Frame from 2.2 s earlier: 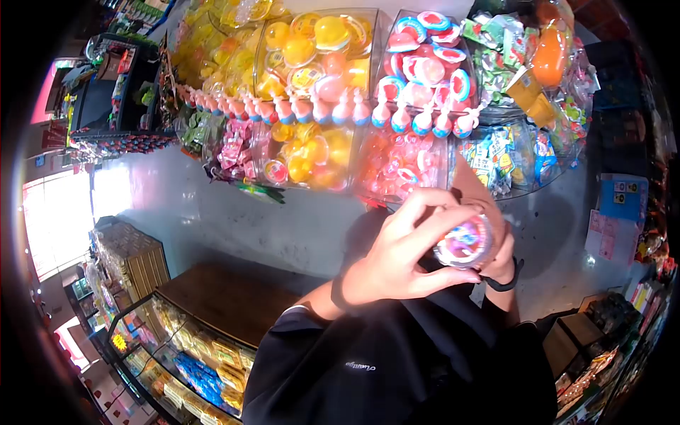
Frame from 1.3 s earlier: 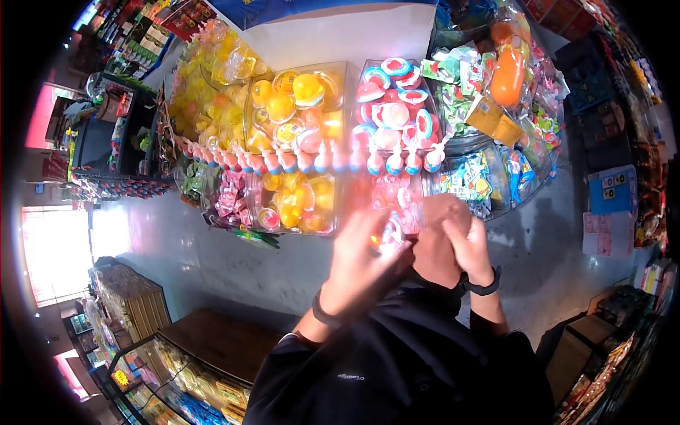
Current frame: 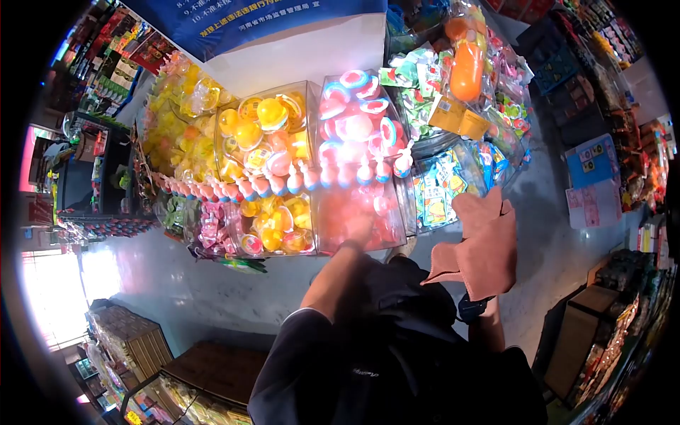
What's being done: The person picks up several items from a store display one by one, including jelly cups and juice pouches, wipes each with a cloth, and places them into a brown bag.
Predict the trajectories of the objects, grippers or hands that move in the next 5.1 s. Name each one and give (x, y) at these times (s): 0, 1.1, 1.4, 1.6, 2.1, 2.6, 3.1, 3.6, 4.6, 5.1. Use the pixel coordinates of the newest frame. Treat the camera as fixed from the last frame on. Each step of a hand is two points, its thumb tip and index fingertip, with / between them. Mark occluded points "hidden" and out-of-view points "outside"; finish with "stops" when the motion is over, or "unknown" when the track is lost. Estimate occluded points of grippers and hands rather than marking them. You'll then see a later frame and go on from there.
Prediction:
brown cloth: (480, 246) (409, 223) (421, 247) (408, 222) (444, 240) (481, 262) (476, 269) (477, 262) (418, 232) (410, 254)
round pink jelly with blue rim: hidden (394, 251) (404, 254) (398, 246) (389, 243) (356, 231) (350, 232) stops
pink jelly cup: hidden hidden hidden hidden hidden hidden hidden hidden (377, 235) (383, 257)
left hand: (372, 226)/(369, 220) (389, 258)/(383, 226) (398, 268)/(395, 234) (398, 249)/(390, 224) (386, 240)/(384, 232) (359, 231)/(355, 224) (389, 225)/(387, 219) (387, 232)/(383, 220) (388, 256)/(392, 220) (401, 274)/(382, 239)
right hand: (511, 231)/(484, 210) (401, 256)/(398, 246) (423, 232)/(421, 227) (399, 261)/(406, 236) (470, 227)/(469, 212) (515, 242)/(495, 220) (516, 246)/(495, 227) (517, 233)/(492, 216) (427, 241)/(418, 220) (411, 234)/(406, 219)

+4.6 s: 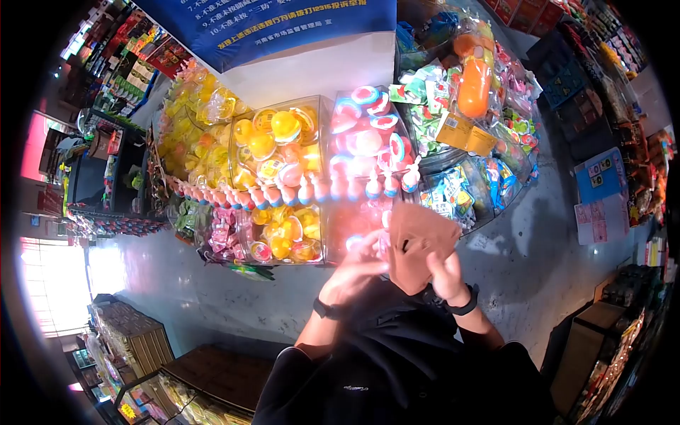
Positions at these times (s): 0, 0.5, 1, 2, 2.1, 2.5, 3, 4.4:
brown cloth: (420, 244) (412, 266) (422, 262) (417, 222) (410, 240) (416, 249) (419, 219) (483, 242)
pink jelly cup: (380, 246) (385, 267) (390, 283) (395, 243) (390, 247) (399, 249) (411, 251) hidden
left hand: (390, 266)/(396, 233) (401, 284)/(385, 250) (396, 305)/(405, 266) (403, 257)/(385, 225) (410, 255)/(398, 225) (409, 263)/(416, 234) (414, 268)/(409, 234) (394, 228)/(393, 215)
right hand: (428, 253)/(421, 233) (413, 246)/(409, 232) (433, 228)/(426, 215) (454, 239)/(420, 222) (441, 247)/(407, 231) (419, 248)/(418, 215) (419, 268)/(432, 223) (485, 257)/(504, 239)

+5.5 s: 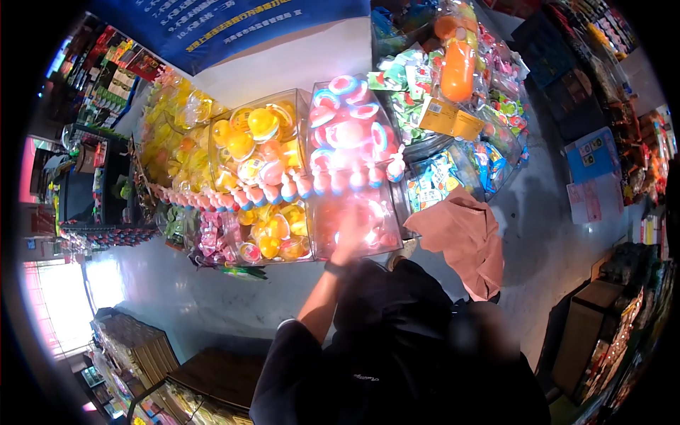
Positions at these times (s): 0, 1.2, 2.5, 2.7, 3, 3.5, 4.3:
brown cloth: (465, 238) (369, 237) (439, 249) (441, 248) (442, 251) (441, 256) (416, 272)
round pink jelly with blue rim: (370, 232) (378, 292) (348, 219) hidden hidden hidden (360, 229)
pink bowling-pin-shaped juice pouch: (322, 183) (322, 183) (322, 183) (322, 183) (322, 183) (322, 181) (387, 236)
left hand: (376, 221)/(365, 208) (377, 315)/(378, 265) (352, 224)/(342, 211) (344, 211)/(334, 205) (336, 199)/(317, 196) (332, 192)/(312, 179) (401, 289)/(392, 245)
right hand: (478, 250)/(478, 227) (395, 279)/(395, 249) (470, 235)/(461, 221) (472, 234)/(465, 222) (472, 237)/(466, 225) (470, 241)/(464, 227) (458, 269)/(419, 238)

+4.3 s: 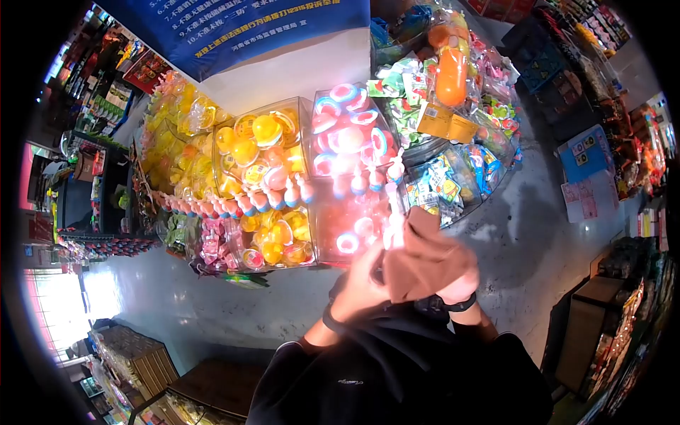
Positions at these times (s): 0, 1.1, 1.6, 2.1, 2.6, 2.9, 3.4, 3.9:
brown cloth: (423, 260) (432, 259) (424, 253) (435, 251) (429, 253) (418, 256) (420, 269) (440, 261)
pink bowling-pin-shaped juice pouch: (394, 228) (409, 244) (355, 204) (322, 185) stops
left hand: (409, 279)/(399, 237) (418, 279)/(415, 239) (360, 227)/(357, 210) (311, 190)/(322, 185) (323, 198)/(329, 196) (336, 207)/(339, 206) (370, 228)/(370, 224) (371, 227)/(366, 207)
right hand: (463, 254)/(424, 229) (424, 281)/(426, 225) (439, 248)/(450, 221) (452, 251)/(463, 224) (446, 248)/(466, 226) (434, 253)/(461, 231) (444, 267)/(472, 250) (464, 251)/(475, 237)

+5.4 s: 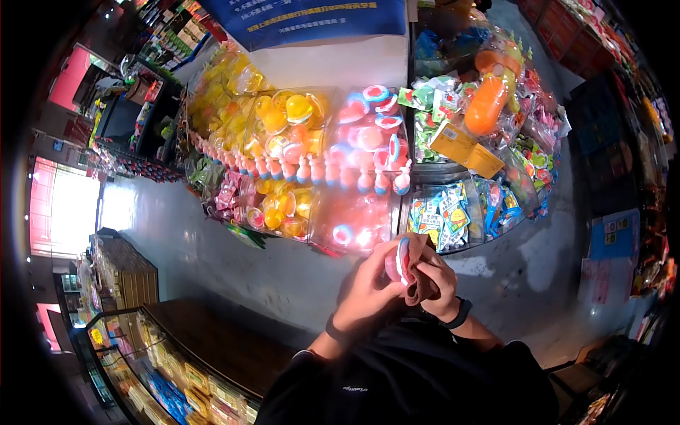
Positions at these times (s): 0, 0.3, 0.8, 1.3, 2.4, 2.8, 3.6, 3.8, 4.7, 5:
brown cloth: (422, 271) (396, 274) (414, 257) (402, 260) (402, 264) (438, 252) (434, 252) (432, 254) (424, 272) (441, 254)
round pink jelly with blue rim: (399, 262) (367, 241) hidden hidden (375, 228) stops
red jelly cup: hidden hidden hidden hidden (378, 252) (410, 272) (400, 268) (403, 276) (393, 257) hidden
left hand: (411, 281)/(404, 244) (367, 247)/(369, 239) (357, 217)/(352, 212) (352, 216)/(352, 207) (389, 263)/(378, 233) (417, 291)/(405, 252) (415, 289)/(402, 252) (413, 288)/(406, 255) (402, 273)/(394, 248) (362, 231)/(355, 231)
right hand: (413, 278)/(416, 262) (409, 269)/(411, 259) (426, 263)/(433, 254) (416, 268)/(422, 261) (388, 269)/(401, 251) (432, 258)/(430, 240) (434, 254)/(425, 237) (432, 255)/(419, 245) (416, 269)/(415, 249) (480, 232)/(467, 218)

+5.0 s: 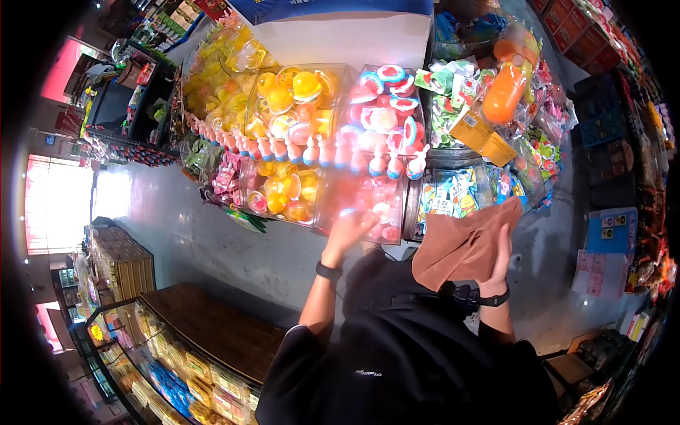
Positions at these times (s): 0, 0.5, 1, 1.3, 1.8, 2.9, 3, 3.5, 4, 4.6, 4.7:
brown cloth: (463, 246) (479, 243) (461, 255) (468, 250) (488, 235) (501, 278) (505, 282) (538, 273) (528, 239) (519, 247) (517, 247)
orange jelly cup: hidden hidden hidden hidden (391, 202) (482, 268) (485, 266) (518, 264) (444, 226) hidden hidden
left hand: (378, 218)/(369, 218) (355, 193)/(346, 182) (351, 189)/(347, 178) (352, 192)/(346, 179) (388, 211)/(390, 195) (476, 282)/(484, 248) (480, 279)/(491, 245) (509, 273)/(522, 241) (444, 237)/(441, 218) (374, 202)/(365, 196) (372, 197)/(365, 193)
right hand: (504, 226)/(489, 210) (500, 247)/(489, 227) (486, 255)/(480, 235) (495, 251)/(488, 230) (512, 238)/(501, 218) (479, 282)/(501, 256) (487, 271)/(513, 254) (520, 272)/(543, 255) (533, 245)/(548, 223) (535, 257)/(537, 238) (538, 258)/(535, 239)

